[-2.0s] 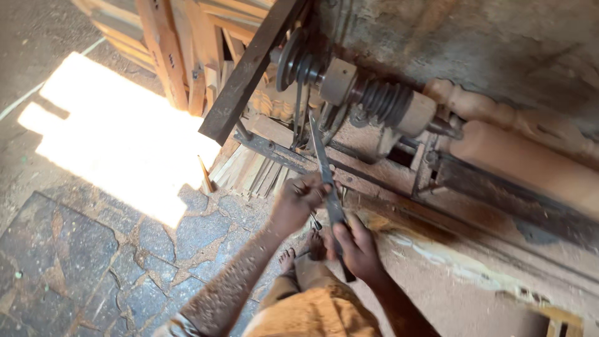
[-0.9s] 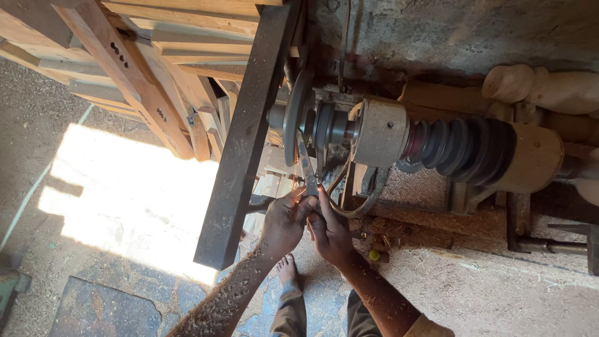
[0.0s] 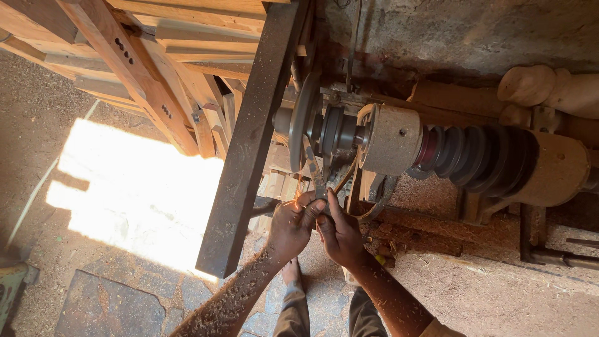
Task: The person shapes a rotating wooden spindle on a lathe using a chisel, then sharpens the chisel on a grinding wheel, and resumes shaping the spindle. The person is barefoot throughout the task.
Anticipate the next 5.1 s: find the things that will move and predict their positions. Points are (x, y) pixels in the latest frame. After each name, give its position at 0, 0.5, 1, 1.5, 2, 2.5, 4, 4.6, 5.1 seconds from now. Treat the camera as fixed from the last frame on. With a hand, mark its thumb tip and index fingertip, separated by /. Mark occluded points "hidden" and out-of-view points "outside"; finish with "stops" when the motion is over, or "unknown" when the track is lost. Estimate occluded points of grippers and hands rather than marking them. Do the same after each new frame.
left hand: (322, 203)/(324, 195) (331, 203)/(326, 194) (335, 202)/(329, 190) (327, 199)/(325, 188) (326, 198)/(330, 190) (335, 197)/(331, 184) (323, 198)/(325, 184) (335, 200)/(329, 188) (334, 202)/(327, 186)
right hand: (321, 218)/(328, 189) (330, 210)/(322, 213) (337, 208)/(328, 225) (324, 214)/(328, 190) (314, 210)/(335, 180) (338, 204)/(330, 216) (316, 207)/(331, 178) (338, 205)/(329, 220) (336, 209)/(321, 203)

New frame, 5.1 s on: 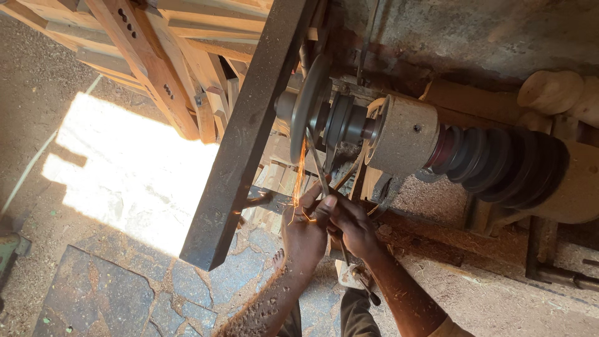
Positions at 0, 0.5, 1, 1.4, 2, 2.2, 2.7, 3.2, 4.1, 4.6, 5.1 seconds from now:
right hand: (335, 206)/(320, 199) (319, 207)/(340, 181) (323, 206)/(335, 177) (336, 199)/(319, 200) (344, 198)/(331, 210) (344, 197)/(333, 212) (333, 208)/(323, 197) (319, 209)/(342, 182) (340, 199)/(329, 215) (340, 195)/(323, 199) (340, 197)/(327, 200)

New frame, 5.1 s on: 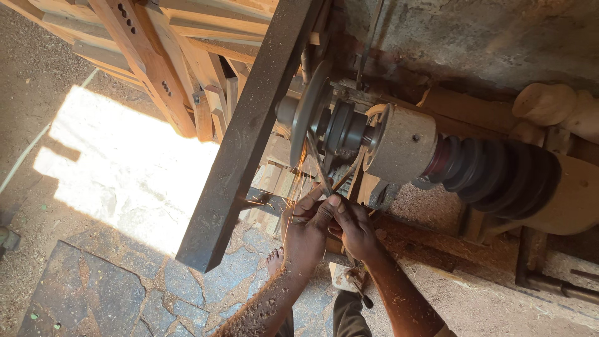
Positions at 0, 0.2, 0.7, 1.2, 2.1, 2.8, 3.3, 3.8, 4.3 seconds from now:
flat pointed steel chisel: (330, 194) (336, 216) (324, 279) (280, 252) (286, 259) (294, 259) (314, 316) outside (377, 331)
left hand: (334, 198)/(333, 186) (336, 209)/(338, 200) (318, 229)/(340, 236) (297, 185)/(317, 182) (299, 198)/(316, 195) (305, 203)/(320, 202) (315, 276)/(323, 276) outside/(345, 321) (355, 298)/(366, 284)
right hand: (337, 200)/(323, 203) (338, 229)/(329, 217) (329, 275)/(325, 246) (289, 216)/(302, 190) (295, 226)/(303, 202) (302, 229)/(308, 201) (320, 332)/(306, 289) outside/(333, 317) outside/(380, 290)

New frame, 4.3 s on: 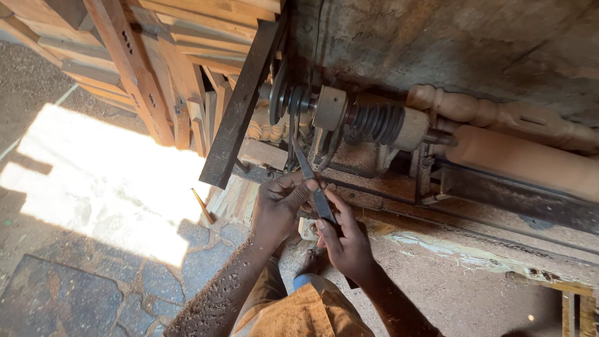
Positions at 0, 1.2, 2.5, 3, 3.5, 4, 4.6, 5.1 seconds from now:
flat pointed steel chisel: (325, 210) (285, 157) (284, 157) (285, 155) (289, 160) (294, 167) (287, 157) (289, 157)
left hand: (310, 185)/(316, 182) (286, 161)/(287, 159) (281, 159)/(283, 160) (284, 155)/(284, 160) (290, 156)/(287, 157) (291, 152)/(291, 155) (281, 154)/(285, 161) (287, 156)/(287, 158)
right hand: (321, 224)/(327, 194) (281, 169)/(291, 150) (279, 168)/(290, 148) (281, 165)/(291, 146) (291, 162)/(281, 155) (295, 162)/(277, 162) (278, 165)/(292, 143) (286, 163)/(288, 145)

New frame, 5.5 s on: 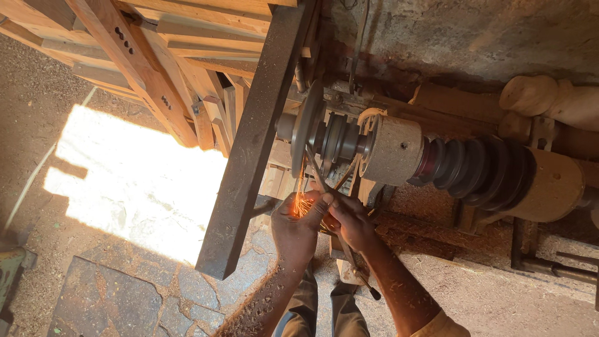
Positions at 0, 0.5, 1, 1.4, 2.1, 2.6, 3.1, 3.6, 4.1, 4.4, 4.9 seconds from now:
flat pointed steel chisel: (332, 208) (333, 214) (321, 194) (325, 196) (338, 213) (366, 271) (311, 272) (294, 256) (295, 262) (294, 264) (304, 265)
left hand: (327, 197)/(325, 199) (325, 199)/(324, 199) (312, 191)/(316, 199) (318, 196)/(318, 198) (328, 198)/(327, 202) (346, 229)/(353, 231) (316, 213)/(329, 218) (309, 187)/(323, 195) (307, 201)/(318, 205) (307, 209)/(317, 212) (315, 217)/(328, 220)
right hand: (333, 198)/(313, 190) (329, 201)/(310, 190) (316, 201)/(328, 176) (318, 202)/(322, 177) (333, 201)/(314, 189) (377, 260)/(360, 253) (319, 243)/(316, 217) (300, 199)/(300, 179) (302, 216)/(307, 190) (300, 226)/(304, 200) (311, 235)/(305, 213)

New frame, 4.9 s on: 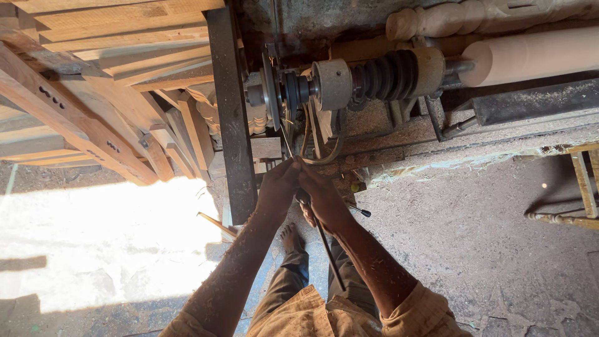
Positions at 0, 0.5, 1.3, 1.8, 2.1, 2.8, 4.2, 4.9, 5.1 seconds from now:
flat pointed steel chisel: (307, 201) (337, 229) (514, 287) outside outside (586, 266) (296, 202) stops
left hand: (300, 161)/(309, 162) (326, 206)/(330, 207) (530, 296)/(522, 276) outside outside (598, 259)/outside (288, 133)/(299, 140) (288, 142)/(293, 143) (288, 144)/(293, 144)
right hand: (303, 176)/(290, 167) (348, 224)/(322, 226) (526, 289)/(480, 281) outside/(565, 281) outside (597, 279)/(555, 265) (283, 153)/(284, 163) (288, 163)/(281, 137) (288, 165)/(281, 138)

